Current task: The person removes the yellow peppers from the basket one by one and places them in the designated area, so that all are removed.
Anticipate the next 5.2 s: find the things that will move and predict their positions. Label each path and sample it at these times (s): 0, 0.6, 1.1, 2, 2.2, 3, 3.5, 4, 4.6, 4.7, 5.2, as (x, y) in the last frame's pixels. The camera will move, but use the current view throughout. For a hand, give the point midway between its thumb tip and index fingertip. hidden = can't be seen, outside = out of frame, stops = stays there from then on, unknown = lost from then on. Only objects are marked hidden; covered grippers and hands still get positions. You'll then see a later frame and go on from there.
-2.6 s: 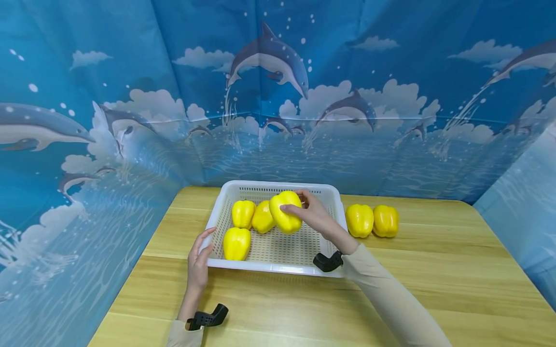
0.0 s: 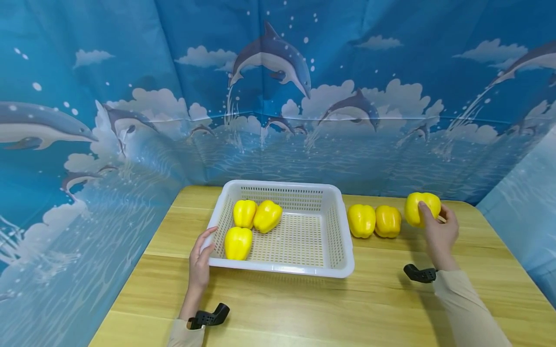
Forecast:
yellow bell pepper: (422, 209) (421, 220) (419, 222) (415, 220) stops
right hand: (438, 203) (438, 216) (436, 218) (437, 218) (438, 218) (403, 195) (361, 194) (315, 198) (285, 201) (283, 201) (278, 201)

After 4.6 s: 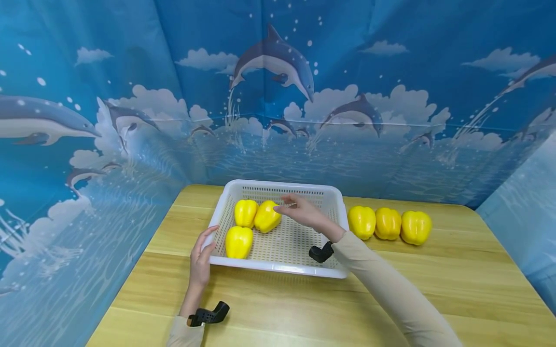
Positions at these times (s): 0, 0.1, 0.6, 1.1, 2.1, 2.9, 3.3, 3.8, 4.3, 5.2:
yellow bell pepper: (268, 216) (268, 216) (268, 216) (266, 217) (266, 217) (273, 217) (274, 216) (278, 209) (288, 205) (322, 207)
right hand: (286, 203) (283, 203) (278, 202) (277, 205) (275, 207) (279, 209) (281, 206) (287, 199) (297, 195) (336, 197)

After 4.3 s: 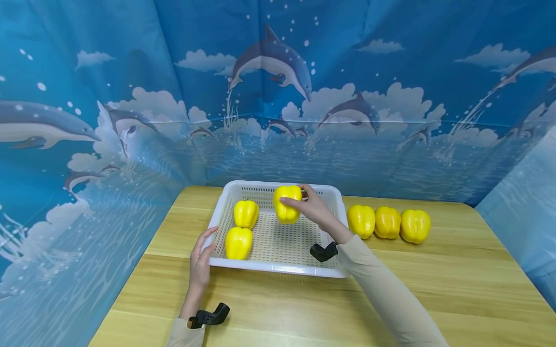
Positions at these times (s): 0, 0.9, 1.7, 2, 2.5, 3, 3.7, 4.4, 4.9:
yellow bell pepper: (288, 204) (321, 205) (375, 205) (394, 208) (428, 212) (445, 215) (454, 225) (449, 229) (449, 230)
right hand: (297, 194) (336, 196) (390, 194) (410, 197) (447, 204) (463, 208) (470, 220) (469, 225) (470, 227)

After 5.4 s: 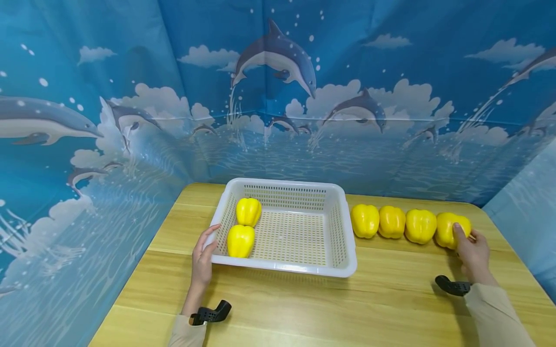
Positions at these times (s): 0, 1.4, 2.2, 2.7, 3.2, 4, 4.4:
right hand: (475, 228) (480, 231) (451, 202) (406, 195) (356, 203) (289, 209) (269, 214)

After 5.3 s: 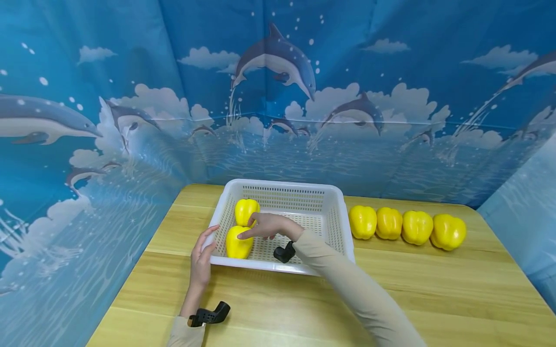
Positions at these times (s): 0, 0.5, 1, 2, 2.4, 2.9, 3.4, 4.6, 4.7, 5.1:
yellow bell pepper: (239, 242) (239, 243) (238, 243) (239, 243) (240, 242) (243, 237) (247, 226) (294, 217) (303, 217) (346, 217)
right hand: (253, 233) (251, 237) (252, 240) (254, 241) (252, 238) (254, 228) (259, 217) (307, 205) (316, 205) (362, 207)

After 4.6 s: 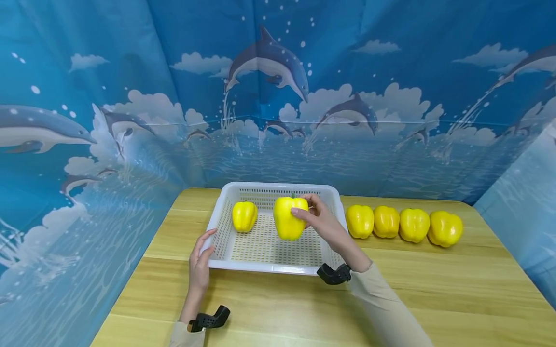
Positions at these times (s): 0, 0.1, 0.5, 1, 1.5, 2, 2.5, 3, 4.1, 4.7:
yellow bell pepper: (290, 218) (298, 218) (342, 218) (371, 226) (369, 246) (366, 255) (369, 254) (369, 254) (364, 258) (364, 258)
right hand: (303, 206) (312, 206) (357, 206) (389, 215) (388, 234) (385, 243) (387, 242) (390, 243) (365, 209) (304, 203)

